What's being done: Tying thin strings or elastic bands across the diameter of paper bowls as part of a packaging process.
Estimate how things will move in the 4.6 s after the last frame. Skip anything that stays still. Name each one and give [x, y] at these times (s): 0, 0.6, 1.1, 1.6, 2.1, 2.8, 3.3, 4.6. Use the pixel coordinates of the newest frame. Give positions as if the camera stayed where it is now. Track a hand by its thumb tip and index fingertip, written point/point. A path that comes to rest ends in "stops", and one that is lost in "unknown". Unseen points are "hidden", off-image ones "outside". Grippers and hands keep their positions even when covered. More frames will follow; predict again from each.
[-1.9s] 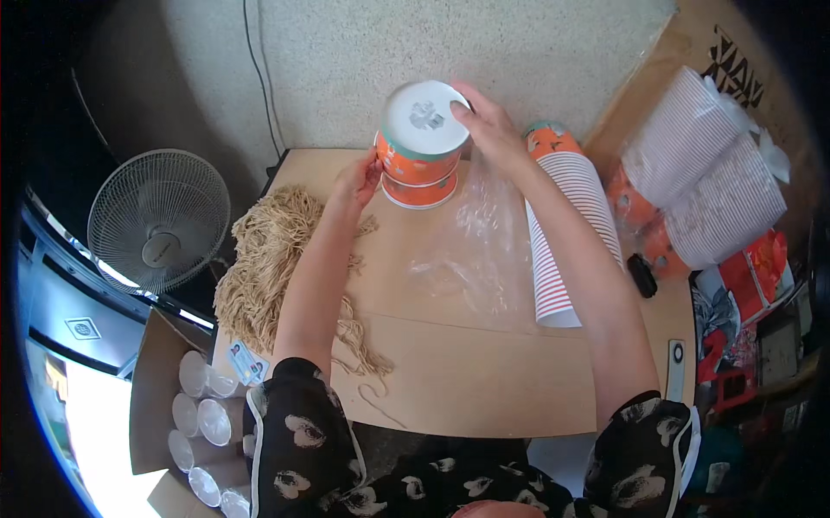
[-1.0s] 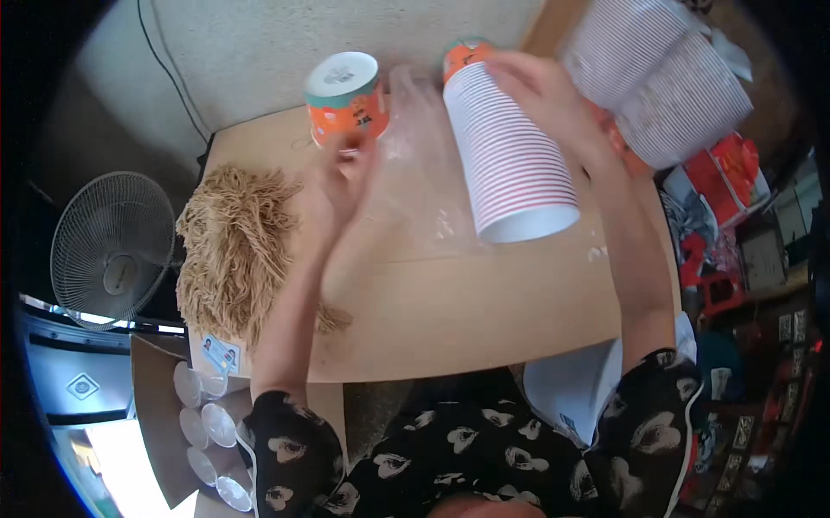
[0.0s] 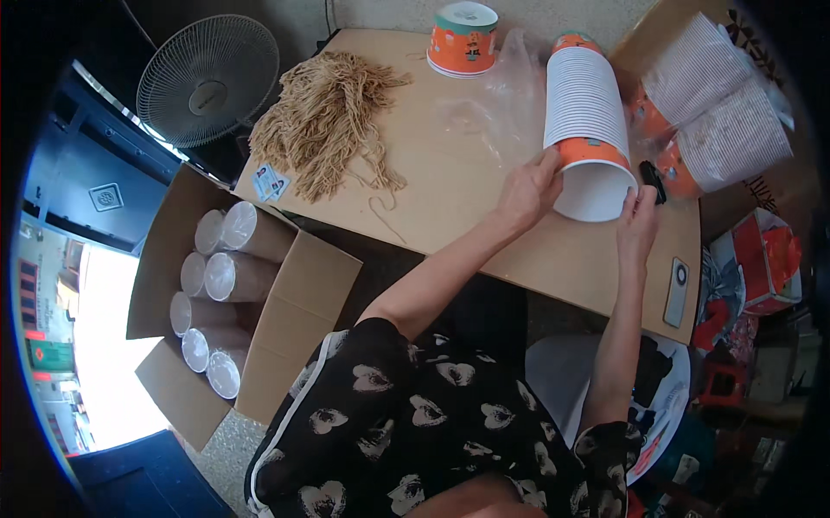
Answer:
orange paper bowl with white interior: [594, 181] [504, 190] stops
thin tan string: [383, 219] [386, 232] [393, 239] [469, 294] [479, 292] [481, 308] [526, 322] [518, 262]
left hand: [558, 174]/[555, 163] [386, 242]/[389, 233] [387, 243]/[391, 232] [457, 297]/[460, 287] [477, 300]/[477, 296] [476, 311]/[477, 309] [446, 195]/[431, 174] [490, 229]/[492, 216]
right hand: [632, 188]/[636, 196] [553, 196]/[558, 217] [530, 271]/[528, 282] [488, 290]/[473, 273] [500, 296]/[482, 292] [488, 319]/[487, 313] [524, 325]/[528, 323] [513, 258]/[519, 261]

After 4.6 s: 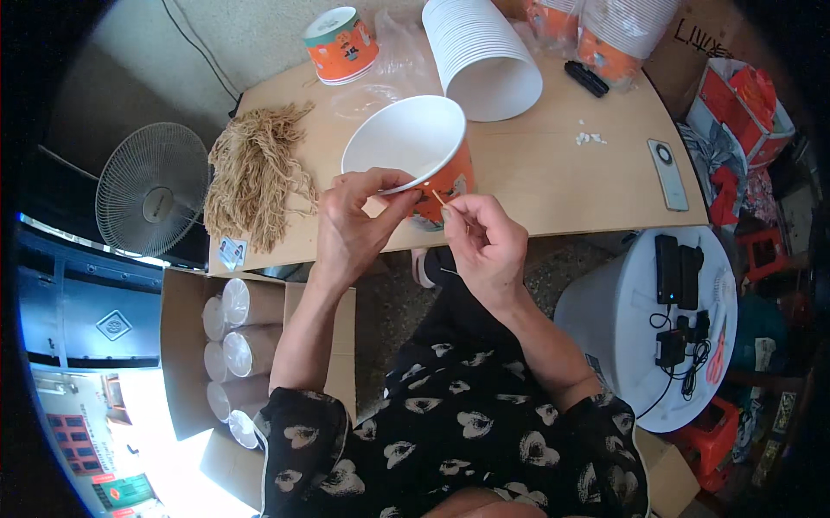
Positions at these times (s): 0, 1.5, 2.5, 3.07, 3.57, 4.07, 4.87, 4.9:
orange paper bowl with white interior: [410, 158] [425, 157] [420, 148] [426, 143] [435, 140] stops
thin tan string: [449, 214] [480, 240] [489, 221] [491, 218] [512, 212] [512, 205] [515, 184] [514, 183]
left hand: [411, 196]/[407, 183] [452, 196]/[461, 189] [470, 181]/[463, 178] [470, 159]/[465, 171] [494, 161]/[488, 174] [499, 163]/[493, 172] [493, 186]/[497, 189] [493, 187]/[496, 189]
right hand: [446, 212]/[454, 212] [478, 203]/[476, 200] [480, 194]/[486, 179] [495, 177]/[486, 168] [499, 178]/[495, 162] [508, 179]/[505, 174] [525, 181]/[522, 180] [524, 180]/[520, 179]

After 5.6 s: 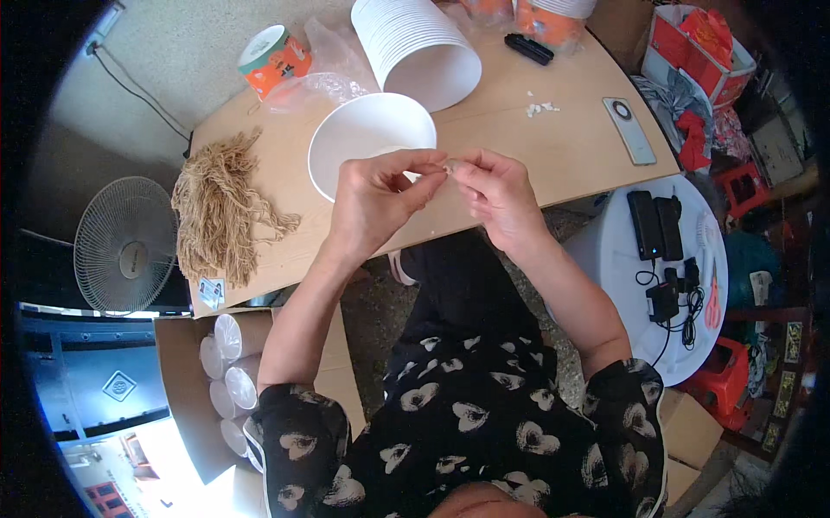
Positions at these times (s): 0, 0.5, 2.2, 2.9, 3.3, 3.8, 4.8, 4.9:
thin tan string: [450, 168] [458, 159] [448, 187] [453, 194] [445, 192] stops
left hand: [438, 180]/[442, 155] [427, 172]/[431, 170] [432, 182]/[433, 180] [431, 188]/[434, 184] [429, 188]/[431, 185] stops
right hand: [454, 166]/[456, 172] [471, 141]/[460, 145] [447, 179]/[441, 178] [457, 175]/[448, 169] [442, 175]/[436, 168] [441, 186]/[436, 183] [448, 174]/[443, 178] [449, 174]/[443, 179]

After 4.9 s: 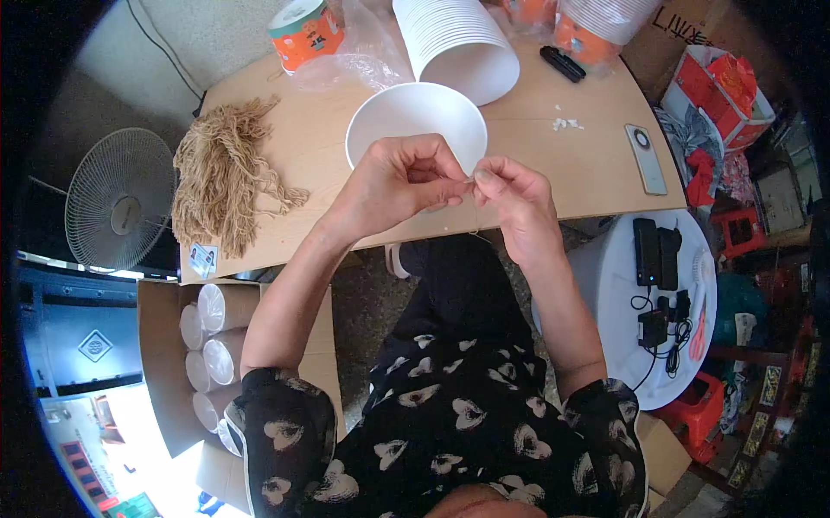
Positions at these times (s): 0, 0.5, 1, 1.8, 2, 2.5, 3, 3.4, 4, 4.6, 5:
orange paper bowl with white interior: [416, 137] [416, 137] [416, 137] [409, 137] [406, 136] [399, 173] [378, 168] [380, 165] [377, 170] stops
thin tan string: [472, 184] [468, 181] [480, 178] [492, 210] [483, 199] [425, 228] [410, 208] [414, 211] [412, 231] [416, 235] [408, 226]
left hand: [462, 190]/[458, 186] [460, 189]/[458, 186] [464, 188]/[462, 180] [457, 208]/[452, 196] [392, 144]/[380, 115] [372, 131]/[384, 112] [380, 124]/[379, 118] [386, 121]/[379, 127] [385, 119]/[384, 115] [391, 119]/[402, 113] [395, 118]/[400, 108]
right hand: [481, 173]/[472, 176] [484, 170]/[477, 170] [496, 166]/[486, 168] [529, 215]/[521, 221] [515, 225]/[506, 222] [446, 219]/[455, 145] [427, 194]/[437, 118] [431, 195]/[440, 122] [433, 209]/[439, 140] stops

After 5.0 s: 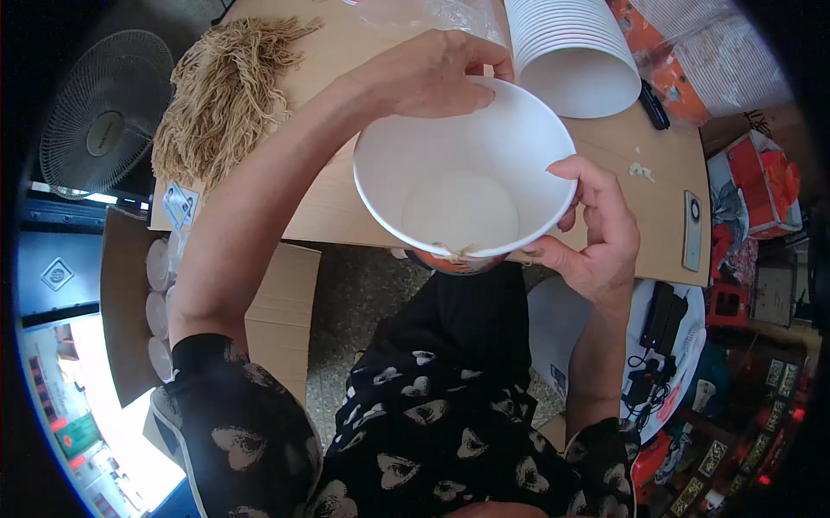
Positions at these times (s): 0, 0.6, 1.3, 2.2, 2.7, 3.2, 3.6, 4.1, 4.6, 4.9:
orange paper bowl with white interior: [466, 174] [466, 173] [480, 151] [444, 111] [444, 111] [452, 163] [458, 169] [457, 163] [459, 159] [468, 153]
thin tan string: [480, 258] [484, 259] [503, 323] [477, 220] [382, 217] [362, 175] [416, 184] [423, 183] [426, 179] [448, 157]
left hand: [493, 99]/[498, 88] [483, 98]/[481, 89] [462, 71]/[486, 60] [526, 335]/[576, 287] [426, 309]/[432, 301] [396, 251]/[396, 241] [413, 243]/[408, 236] [430, 234]/[424, 230] [436, 229]/[425, 225] [436, 225]/[427, 220]
right hand: [512, 248]/[553, 167] [516, 246]/[554, 172] [544, 383]/[539, 374] [485, 327]/[472, 326] [533, 240]/[528, 217] [459, 233]/[459, 224] [460, 220]/[463, 208] [459, 221]/[464, 207] [478, 214]/[465, 187] [463, 202]/[440, 187]

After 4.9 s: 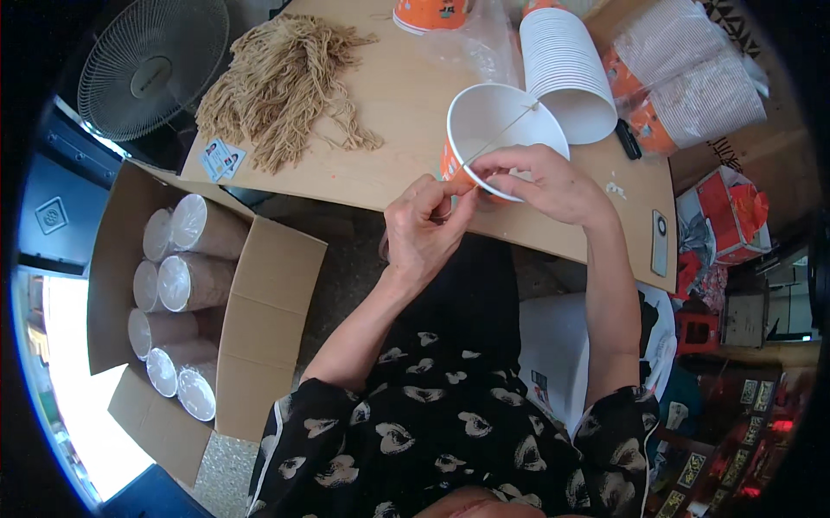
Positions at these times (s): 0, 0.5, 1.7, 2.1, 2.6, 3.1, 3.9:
orange paper bowl with white interior: [504, 142] [507, 146] [518, 156] stops
thin tan string: [486, 146] [513, 138] [527, 141] [522, 145] [522, 159] [533, 161] [527, 167]
left hand: [470, 195]/[465, 190] [428, 188]/[433, 174] [507, 157]/[510, 138] [506, 158]/[520, 131] [509, 155]/[506, 157] [509, 156]/[506, 161] [510, 166]/[507, 164]
right hand: [495, 177]/[477, 167] [503, 170]/[502, 168] [544, 139]/[535, 136] [528, 147]/[520, 149] [543, 142]/[535, 134] [534, 190]/[542, 179] [518, 184]/[530, 181]

